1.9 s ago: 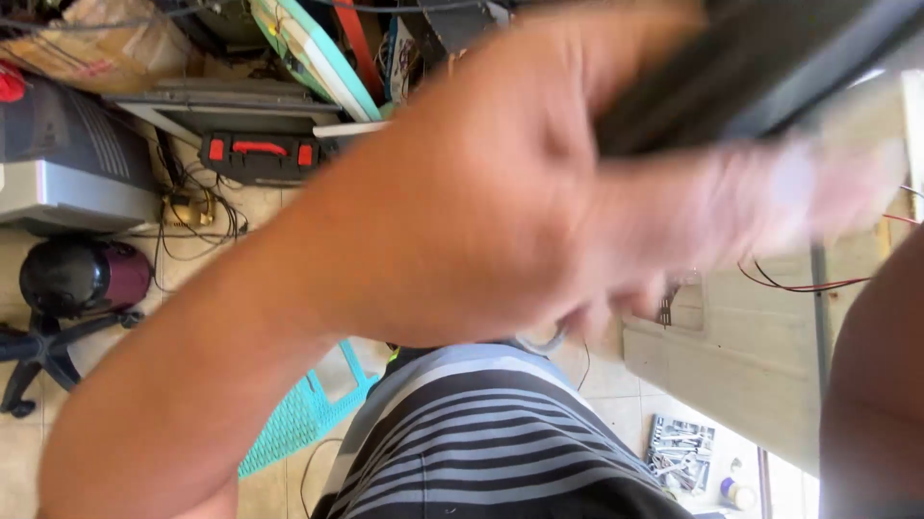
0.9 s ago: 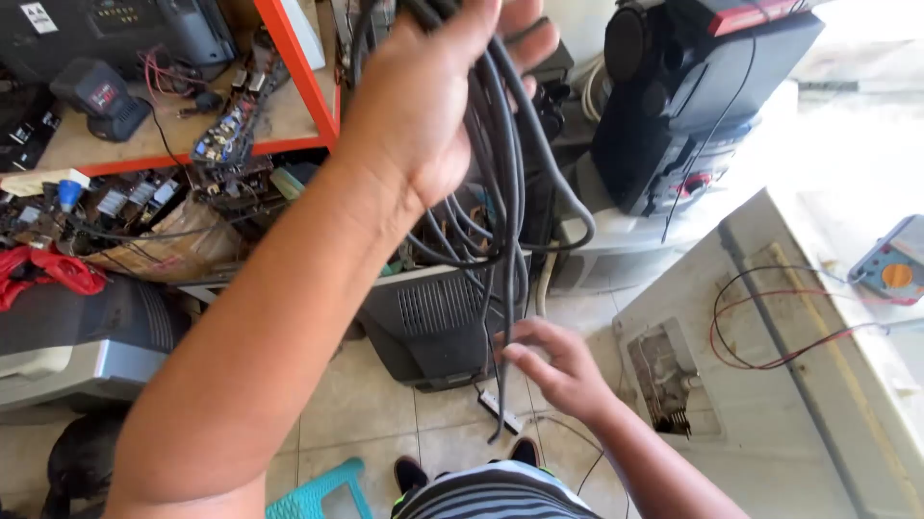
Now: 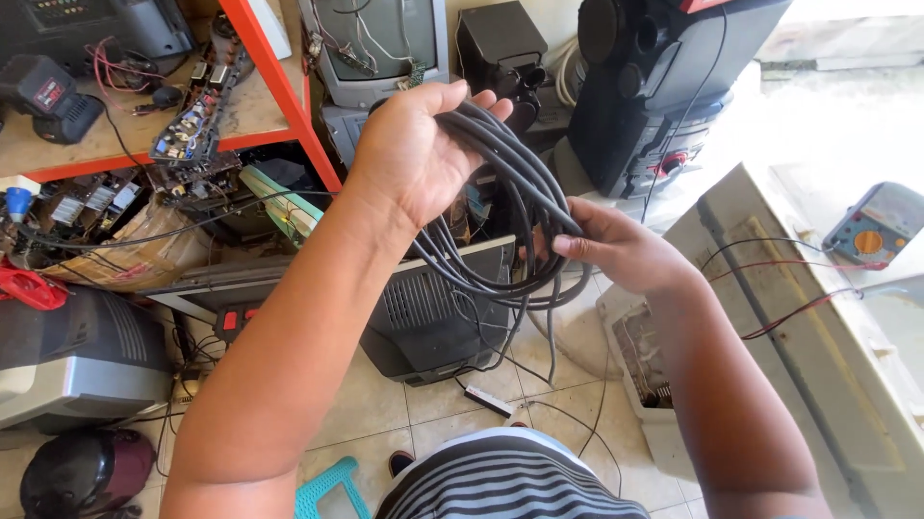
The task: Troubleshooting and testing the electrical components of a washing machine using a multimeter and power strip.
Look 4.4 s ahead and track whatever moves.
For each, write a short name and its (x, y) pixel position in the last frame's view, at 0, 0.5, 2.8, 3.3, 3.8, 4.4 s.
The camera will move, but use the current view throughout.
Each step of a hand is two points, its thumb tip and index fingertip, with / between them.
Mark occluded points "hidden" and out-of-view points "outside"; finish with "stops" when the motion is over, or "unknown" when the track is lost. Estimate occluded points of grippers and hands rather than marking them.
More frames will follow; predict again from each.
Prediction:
white three-socket power strip: (488, 401) (488, 401) (514, 344) (493, 354) (471, 363) (457, 389)
coiled black extension cable: (491, 202) (516, 238) (490, 285) (462, 346) (462, 296) (403, 262)
left hand: (458, 89)/(464, 88) (494, 207)/(425, 171) (504, 236)/(488, 256) (467, 301)/(464, 321) (470, 249)/(456, 271) (430, 229)/(427, 216)
right hand: (553, 252)/(542, 243) (568, 236)/(563, 242) unknown

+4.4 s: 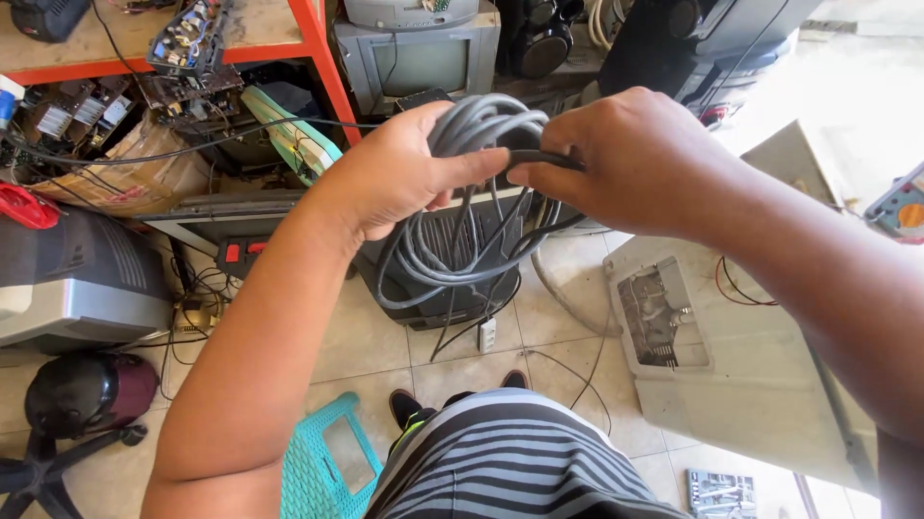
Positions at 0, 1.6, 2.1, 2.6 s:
white three-socket power strip: (487, 336) (509, 227) hidden hidden
coiled black extension cable: (465, 195) (484, 224) (484, 250) (433, 251)
left hand: (508, 157)/(496, 143) (444, 176)/(444, 180) (477, 210)/(468, 215) (439, 180)/(452, 203)

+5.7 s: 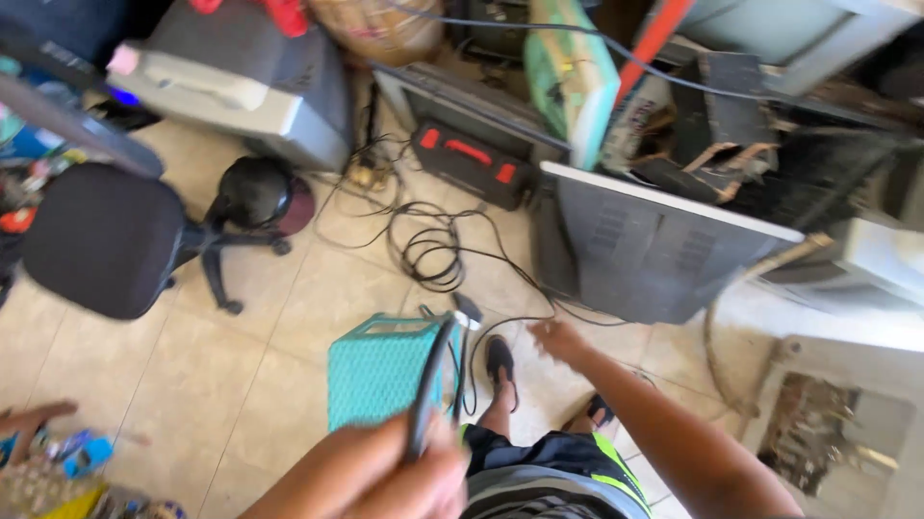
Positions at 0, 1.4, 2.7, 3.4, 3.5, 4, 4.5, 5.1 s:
white three-socket power strip: (465, 310) outside (639, 397) (923, 501) outside outside outside outside
gray washing machine plug with cord: hidden hidden (623, 371) outside outside outside outside outside
left hand: (451, 452)/(452, 512) outside (650, 384)/(639, 383) outside outside outside outside outside
right hand: (527, 324)/(532, 338) outside (624, 388)/(620, 393) outside outside outside outside outside

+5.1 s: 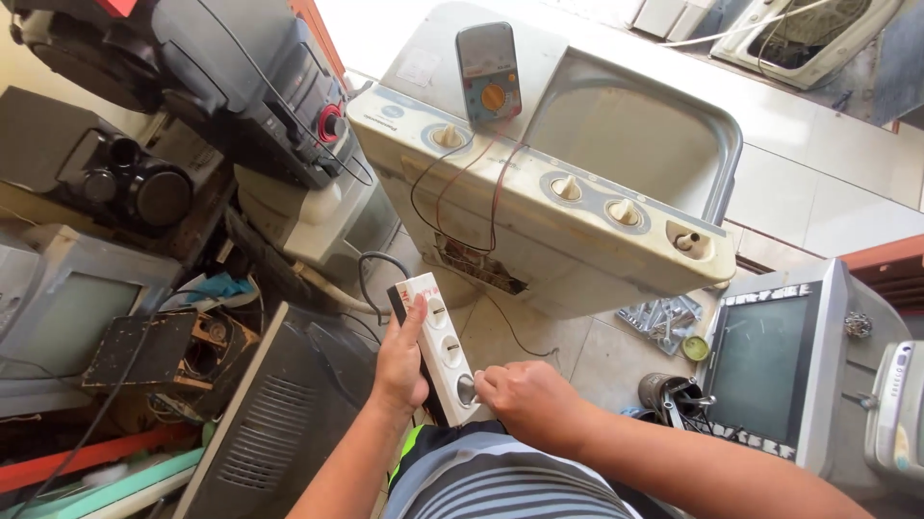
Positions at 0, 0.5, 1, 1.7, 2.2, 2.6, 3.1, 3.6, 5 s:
white three-socket power strip: (440, 349) (428, 321) (407, 317) (396, 313) (416, 344) (408, 319) (418, 304) (411, 300) (395, 305)
gray washing machine plug with cord: (468, 389) (459, 365) (428, 356) (424, 332) (441, 363) (431, 345) (440, 326) (434, 320) (416, 325)
left hand: (420, 305)/(414, 288) (436, 306)/(447, 304) (407, 304)/(425, 300) (389, 299)/(385, 280) (409, 327)/(400, 315) (402, 302)/(394, 294) (414, 283)/(402, 274) (409, 280)/(391, 267) (392, 285)/(382, 271)
right hand: (489, 389)/(494, 394) (468, 363)/(482, 365) (435, 357)/(442, 346) (660, 211)/(647, 193) (604, 213)/(615, 213) (602, 210)/(618, 212) (605, 205)/(627, 212) (611, 199)/(628, 217) (617, 215)/(621, 206)

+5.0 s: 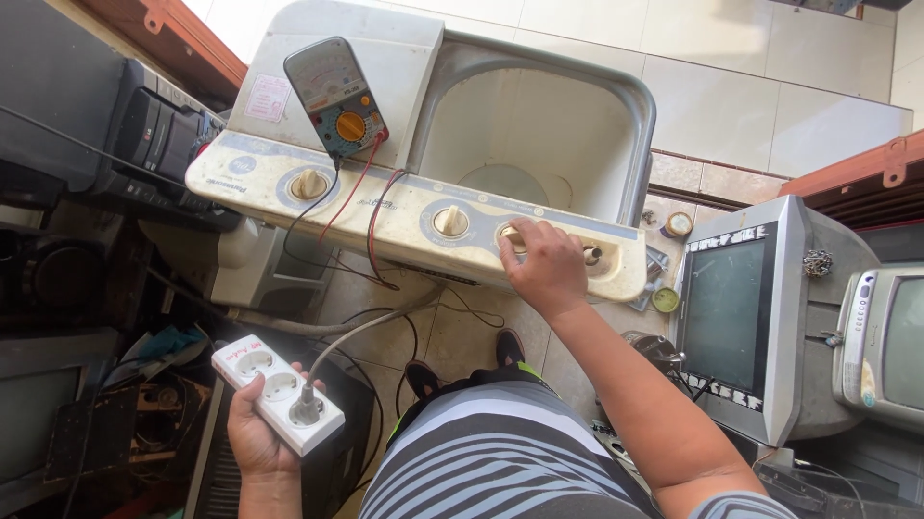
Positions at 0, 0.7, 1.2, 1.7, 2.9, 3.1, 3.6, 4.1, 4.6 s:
white three-socket power strip: (277, 394) (284, 385) (295, 386) (312, 389) (308, 397) (308, 397) (312, 404) (313, 410) (313, 413)
gray washing machine plug with cord: (306, 408) (311, 399) (319, 402) (336, 404) (333, 412) (333, 412) (337, 417) (338, 423) (339, 426)
left hand: (260, 381)/(264, 352) (268, 369)/(268, 345) (278, 368)/(281, 355) (297, 368)/(296, 357) (293, 377)/(290, 362) (294, 377)/(290, 361) (296, 384)/(296, 368) (298, 390)/(301, 376) (298, 394)/(301, 375)

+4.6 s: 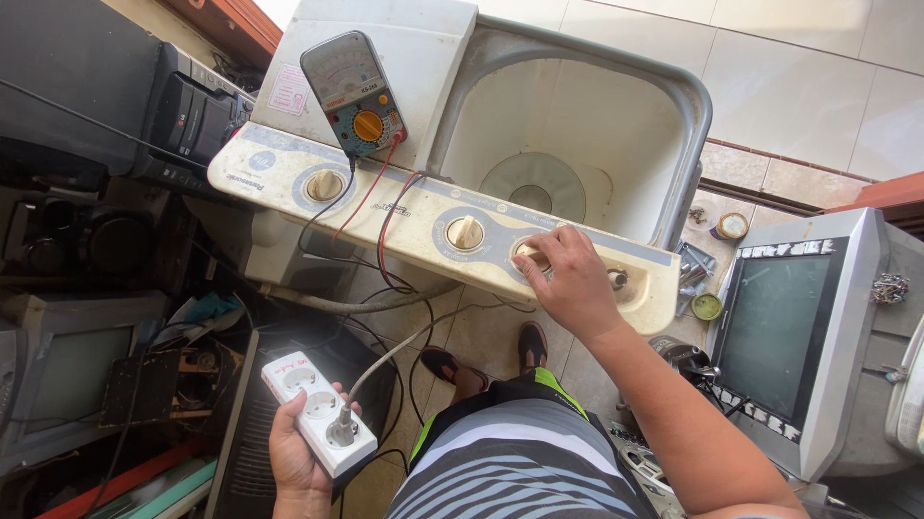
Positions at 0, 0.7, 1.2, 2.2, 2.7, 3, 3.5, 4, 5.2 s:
white three-socket power strip: (318, 414) (316, 406) (314, 404) (312, 403) (255, 386) (137, 294) (203, 130) (250, 144) (250, 144)
gray washing machine plug with cord: (342, 428) (342, 422) (340, 419) (337, 418) (300, 405) (231, 333) (243, 175) (275, 198) (263, 198)
left hand: (303, 396)/(311, 373) (302, 391)/(310, 368) (297, 385)/(316, 372) (295, 383)/(311, 371) (228, 377)/(256, 348) (137, 309)/(117, 234) (181, 125)/(214, 95) (243, 138)/(241, 110) (245, 133)/(247, 109)
right hand: (517, 259)/(527, 246) (519, 259)/(528, 247) (522, 256)/(534, 243) (519, 253)/(531, 243) (520, 254)/(531, 245) (518, 259)/(528, 248) (507, 256)/(551, 269) (508, 246)/(541, 278) (505, 244)/(541, 270)

